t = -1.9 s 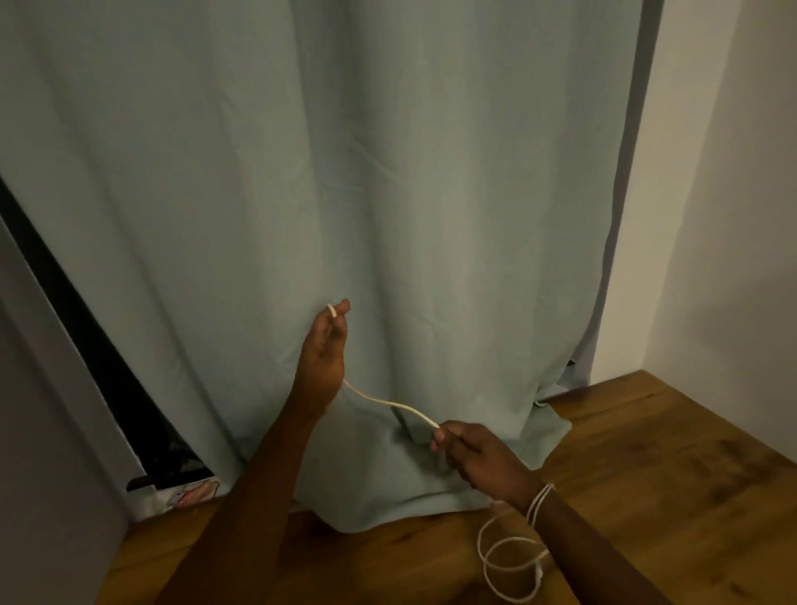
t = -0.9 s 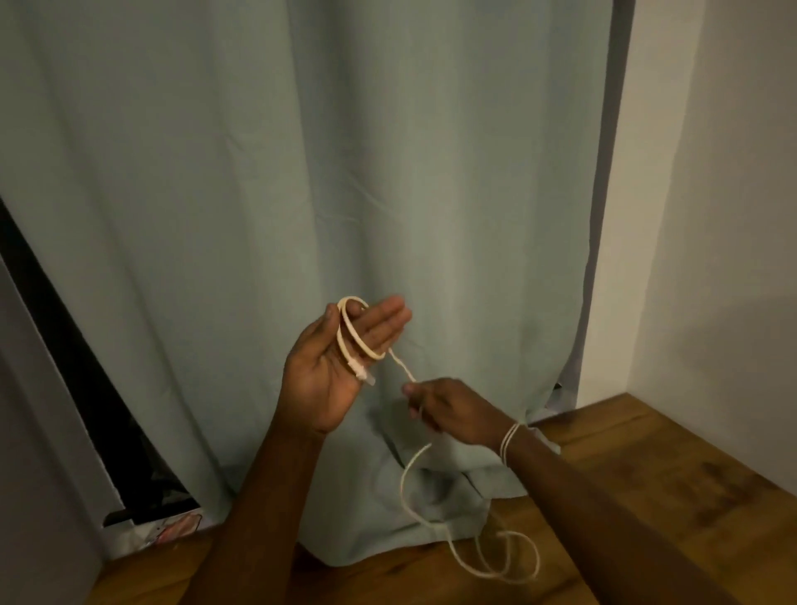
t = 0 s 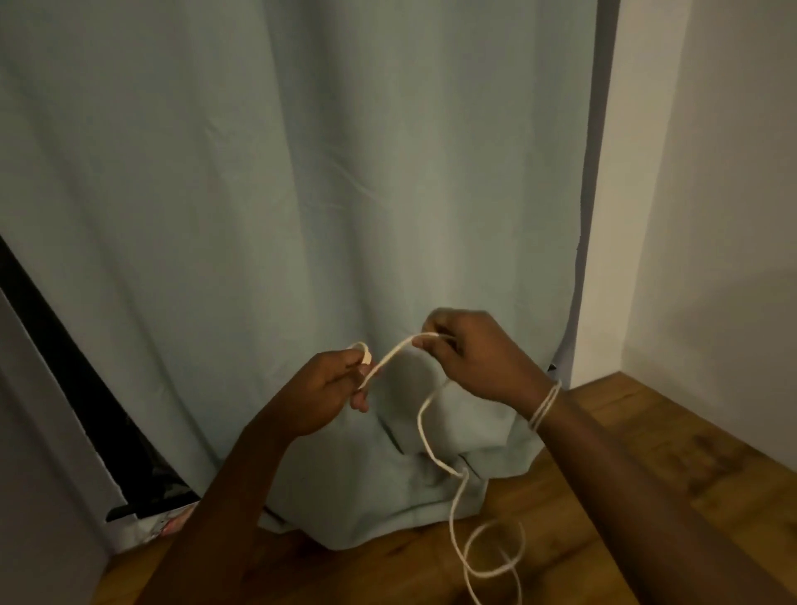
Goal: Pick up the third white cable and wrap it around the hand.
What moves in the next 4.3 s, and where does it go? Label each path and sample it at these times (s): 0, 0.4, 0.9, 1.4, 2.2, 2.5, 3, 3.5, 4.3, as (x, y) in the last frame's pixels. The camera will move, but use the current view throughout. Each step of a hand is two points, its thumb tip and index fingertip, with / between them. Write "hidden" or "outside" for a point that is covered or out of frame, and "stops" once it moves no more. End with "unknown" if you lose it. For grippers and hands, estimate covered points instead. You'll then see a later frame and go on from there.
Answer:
white network cable: (417, 349) (376, 350) (403, 338) (359, 337) (368, 337) (356, 364) (375, 329) (369, 374) (362, 351)
left hand: (366, 363)/(375, 378) (329, 287)/(353, 297) (375, 359)/(381, 382) (340, 289)/(357, 293) (343, 296)/(367, 297) (361, 343)/(365, 333) (357, 310)/(372, 318) (374, 379)/(370, 364) (345, 331)/(369, 333)
right hand: (415, 335)/(426, 346) (371, 379)/(366, 388) (416, 322)/(419, 328) (397, 446)/(413, 450) (375, 464)/(380, 462) (420, 434)/(417, 439) (398, 351)/(399, 363) (404, 425)/(391, 415) (416, 398)/(400, 370)

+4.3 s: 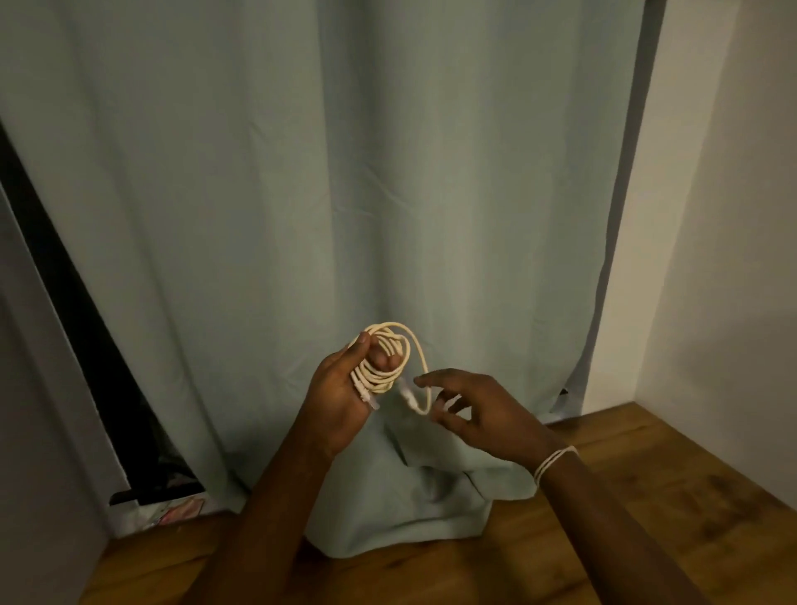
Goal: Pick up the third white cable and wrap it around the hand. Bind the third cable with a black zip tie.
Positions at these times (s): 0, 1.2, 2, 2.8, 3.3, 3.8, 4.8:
white network cable: (384, 359) (476, 401) (545, 386) (602, 495) (587, 495) (578, 466) (550, 411)
black zip tie: hidden hidden hidden outside outside (671, 560) (569, 418)
left hand: (368, 338)/(393, 341) (462, 358)/(483, 391) (528, 366)/(558, 394) (592, 457)/(586, 471) (572, 459)/(576, 484) (561, 436)/(562, 457) (529, 380)/(532, 393)
right hand: (432, 411)/(419, 382) (491, 341)/(479, 378) (565, 379)/(544, 399) (657, 520)/(645, 527) outside (649, 548)/(638, 542) (551, 424)/(559, 433)

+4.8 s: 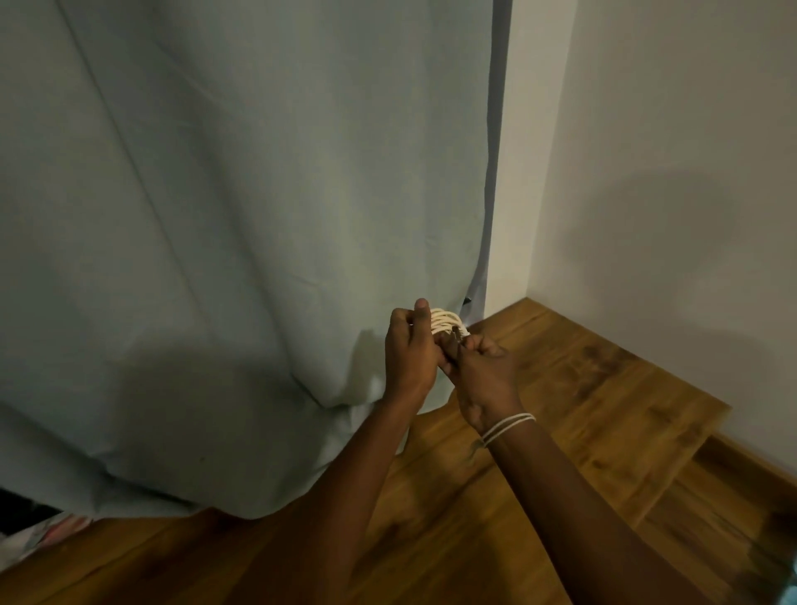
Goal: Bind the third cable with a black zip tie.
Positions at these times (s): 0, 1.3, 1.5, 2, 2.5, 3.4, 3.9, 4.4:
white network cable: (443, 329) (434, 351) (447, 355) (447, 343) (445, 327) (453, 332) (470, 329) (474, 324)
black zip tie: (456, 337) (453, 305) (447, 320) (455, 302) (459, 292) (469, 297) (490, 295) (497, 291)
left hand: (418, 302)/(424, 314) (412, 309)/(412, 322) (432, 306)/(429, 320) (449, 302)/(451, 295) (453, 294)/(453, 286) (463, 301)/(464, 296) (482, 298)/(482, 294) (486, 296)/(483, 290)
right hand: (445, 342)/(452, 350) (450, 315)/(444, 308) (464, 296)/(450, 305) (463, 307)/(458, 296) (468, 296)/(464, 286) (477, 304)/(472, 296) (496, 300)/(489, 296) (502, 296)/(493, 292)

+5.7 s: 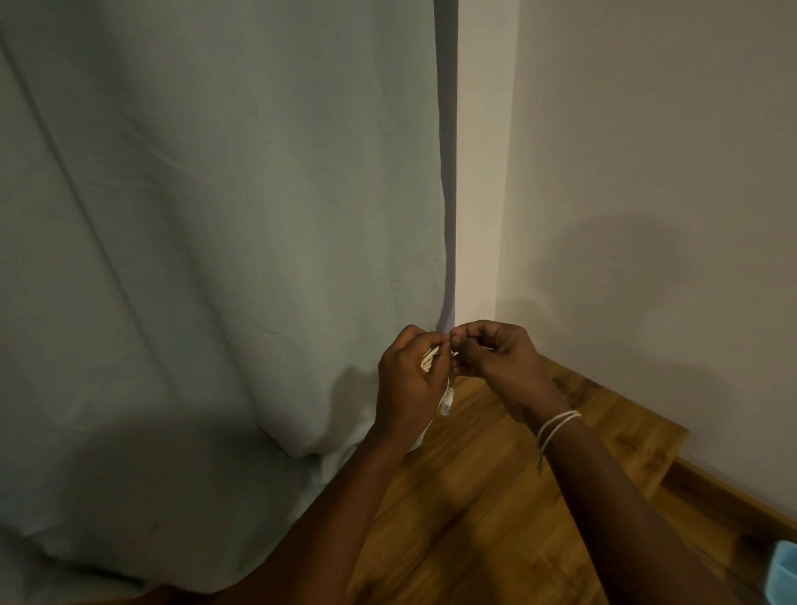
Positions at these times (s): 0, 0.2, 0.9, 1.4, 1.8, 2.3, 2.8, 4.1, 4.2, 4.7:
white network cable: (436, 371) (435, 373) (434, 358) (447, 337) (466, 316) (509, 265) (517, 259) (512, 289) (510, 285) (490, 292)
black zip tie: (451, 339) (449, 340) (457, 328) (467, 298) (491, 276) (545, 221) (554, 213) (545, 246) (542, 243) (515, 249)
left hand: (445, 342)/(443, 337) (445, 342)/(443, 338) (444, 330)/(441, 323) (454, 303)/(450, 299) (480, 284)/(471, 272) (530, 230)/(519, 216) (544, 223)/(525, 208) (534, 249)/(521, 240) (533, 245)/(519, 238) (524, 249)/(498, 223)
right hand: (458, 338)/(448, 339) (456, 341)/(447, 340) (461, 337)/(463, 320) (476, 308)/(470, 293) (497, 285)/(494, 272) (556, 234)/(552, 218) (566, 228)/(561, 206) (560, 250)/(550, 239) (556, 249)/(546, 235) (528, 252)/(516, 241)

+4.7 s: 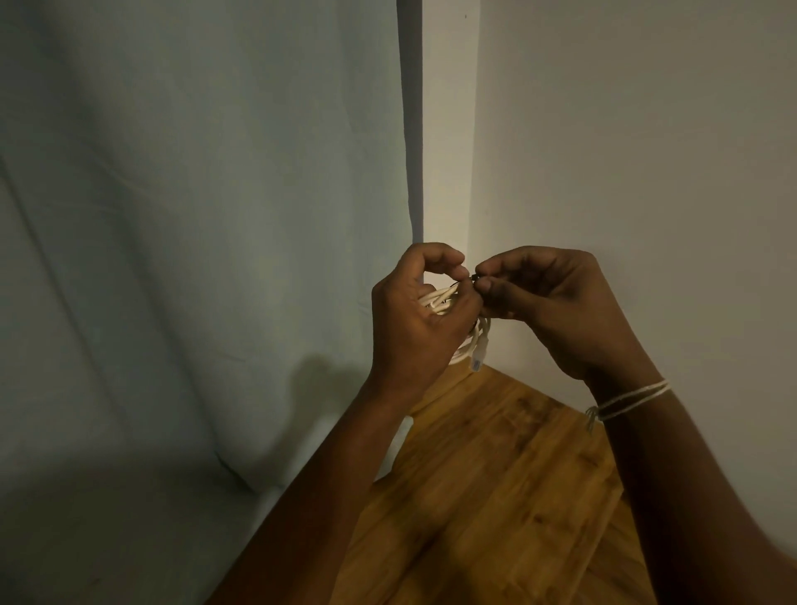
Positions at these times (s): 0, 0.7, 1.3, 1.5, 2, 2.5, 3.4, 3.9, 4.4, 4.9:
white network cable: (452, 318) (437, 339) (418, 354) (423, 363) (405, 373) (400, 368) (409, 391) (418, 396) (412, 414) (412, 402)
black zip tie: (474, 278) (462, 292) (441, 330) (441, 336) (420, 352) (393, 352) (402, 365) (413, 369) (410, 383) (412, 372)
left hand: (483, 278)/(458, 254) (455, 297)/(452, 289) (445, 338)/(429, 338) (448, 350)/(430, 346) (426, 359)/(413, 359) (383, 348)/(393, 342) (414, 375)/(414, 355) (420, 376)/(414, 357) (418, 396)/(413, 374) (418, 382)/(413, 361)
right hand: (486, 281)/(476, 270) (491, 260)/(477, 273) (464, 283)/(451, 299) (461, 284)/(446, 303) (446, 306)/(431, 322) (421, 355)/(407, 362) (425, 353)/(403, 358) (426, 382)/(402, 376) (424, 364)/(404, 356) (434, 349)/(422, 345)

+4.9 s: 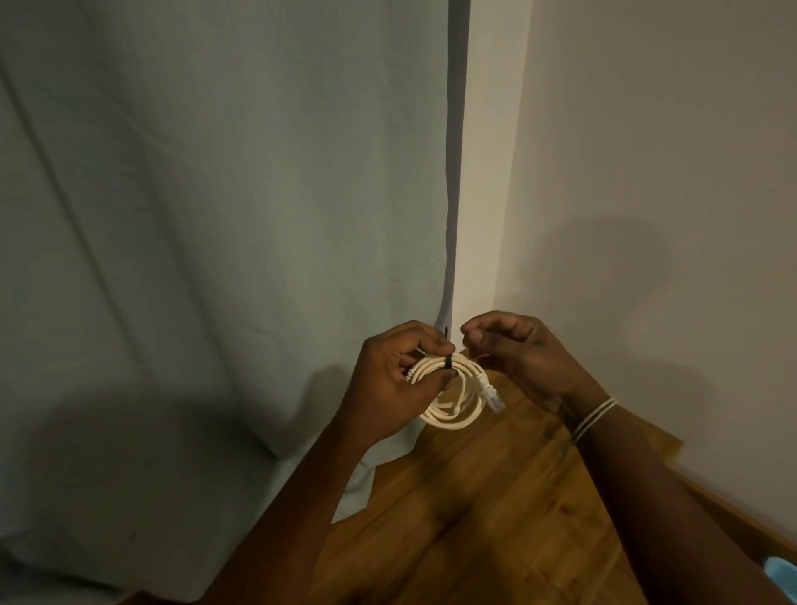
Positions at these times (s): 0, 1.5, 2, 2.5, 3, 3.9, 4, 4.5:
white network cable: (448, 390) (471, 384) (480, 382) (483, 380) (471, 377) (524, 391) (527, 391) (564, 393)
black zip tie: (448, 358) (480, 349) (494, 348) (494, 343) (481, 347) (530, 354) (535, 355) (565, 361)
left hand: (455, 370)/(451, 347) (468, 357)/(460, 344) (476, 358)/(471, 348) (482, 355)/(475, 348) (474, 357)/(461, 330) (516, 363)/(509, 338) (520, 363)/(513, 342) (569, 364)/(551, 349)
right hand: (473, 334)/(459, 329) (496, 345)/(491, 345) (496, 359)/(499, 348) (499, 348)/(499, 343) (497, 336)/(480, 325) (541, 343)/(528, 344) (547, 345)/(536, 347) (579, 348)/(560, 341)

